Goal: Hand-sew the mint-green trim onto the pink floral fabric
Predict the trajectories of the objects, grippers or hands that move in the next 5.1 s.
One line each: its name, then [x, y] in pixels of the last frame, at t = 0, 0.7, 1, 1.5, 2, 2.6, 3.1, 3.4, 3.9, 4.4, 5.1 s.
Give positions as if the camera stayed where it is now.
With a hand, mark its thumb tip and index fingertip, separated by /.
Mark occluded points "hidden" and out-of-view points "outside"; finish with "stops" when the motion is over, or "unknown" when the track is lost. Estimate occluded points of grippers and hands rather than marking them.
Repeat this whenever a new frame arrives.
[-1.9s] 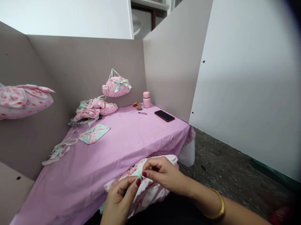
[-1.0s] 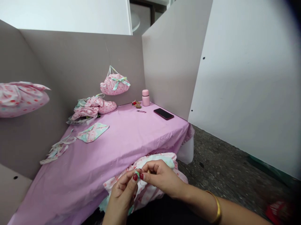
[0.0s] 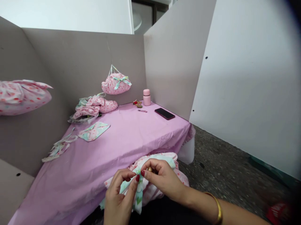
mint-green trim strip: [139, 189] [132, 195] [131, 196] [131, 196] [132, 196] [133, 196] stops
left hand: [136, 177]/[135, 177] [139, 178]/[136, 184] [135, 178]/[133, 183] [135, 178]/[133, 183] [135, 179]/[133, 186] [136, 178]/[134, 184] stops
right hand: [140, 172]/[140, 174] [145, 164]/[144, 165] [142, 181]/[138, 187] [140, 187]/[137, 192] [140, 186]/[139, 193] [139, 181]/[138, 188] [139, 187]/[138, 193] [138, 185]/[139, 192] [139, 182]/[140, 187] [138, 185]/[140, 191] [139, 181]/[141, 186]

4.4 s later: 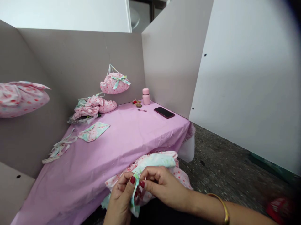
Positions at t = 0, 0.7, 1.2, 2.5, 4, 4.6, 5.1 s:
mint-green trim strip: [135, 194] [135, 194] [134, 193] [142, 184] [141, 200] [142, 199] [142, 197]
left hand: [137, 177]/[135, 182] [138, 176]/[137, 182] [136, 176]/[136, 180] [140, 188]/[140, 180] [142, 183]/[139, 180] [141, 182]/[140, 187] [140, 182]/[139, 188]
right hand: [139, 184]/[140, 190] [140, 181]/[141, 185] [140, 180]/[142, 183] [143, 186]/[147, 189] [143, 182]/[134, 184] [143, 183]/[137, 186] [142, 179]/[143, 180]

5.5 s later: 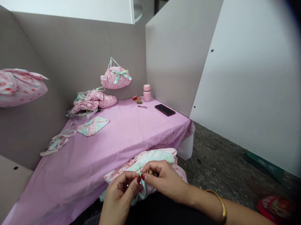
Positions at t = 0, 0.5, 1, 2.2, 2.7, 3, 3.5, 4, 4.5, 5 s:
mint-green trim strip: [143, 187] [143, 186] [143, 187] [138, 191] [141, 192] [141, 187] [141, 189] [137, 191] [137, 194] [138, 194]
right hand: [143, 176]/[141, 181] [142, 176]/[141, 181] [143, 176]/[141, 181] [140, 174]/[139, 176] [143, 176]/[142, 180] [145, 175]/[144, 179] [142, 173]/[143, 177] [143, 171]/[138, 172] [142, 174]/[138, 177] [143, 178]/[136, 179]

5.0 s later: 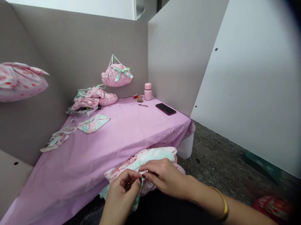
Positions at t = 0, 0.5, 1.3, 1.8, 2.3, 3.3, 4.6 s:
mint-green trim strip: [139, 191] [142, 177] [137, 170] [132, 175] [142, 163] [148, 159] [147, 159]
left hand: [141, 177]/[143, 180] [141, 176]/[143, 179] [124, 186]/[124, 187] unknown
right hand: [144, 176]/[137, 177] [146, 173]/[141, 175] [154, 153]/[151, 155] [157, 149]/[153, 152] [157, 151]/[153, 153] stops

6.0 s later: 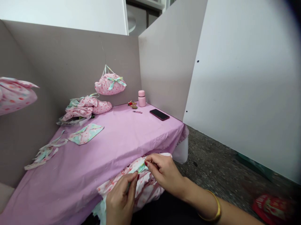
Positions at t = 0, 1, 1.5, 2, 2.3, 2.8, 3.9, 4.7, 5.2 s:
left hand: [136, 180]/[138, 176] [135, 177]/[138, 171] [137, 176]/[140, 182] [136, 179]/[138, 174] [135, 183]/[141, 173] [139, 185]/[142, 179] [133, 174]/[137, 175] [138, 178]/[140, 175] [139, 181]/[141, 174]
right hand: [148, 163]/[145, 167] [148, 163]/[146, 167] [148, 165]/[146, 171] [147, 165]/[146, 170] [148, 165]/[146, 170] [149, 164]/[147, 169] [148, 166]/[146, 171] [146, 167]/[142, 169] [145, 168]/[142, 172]

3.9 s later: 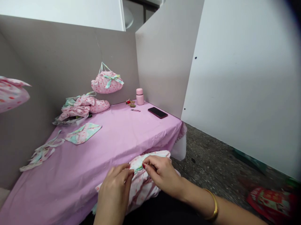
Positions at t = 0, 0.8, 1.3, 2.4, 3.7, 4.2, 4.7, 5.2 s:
left hand: [131, 173]/[136, 173] [136, 176]/[139, 173] [137, 179]/[140, 172] [138, 178]/[138, 169] [139, 182]/[141, 175] [137, 181]/[138, 174] [136, 180]/[139, 175] [138, 181]/[140, 176]
right hand: [146, 164]/[145, 169] [144, 165]/[140, 167] [143, 166]/[140, 170] [142, 171]/[142, 174] [143, 171]/[139, 175] [142, 171]/[140, 175] [145, 168]/[144, 170] [147, 172]/[145, 176]

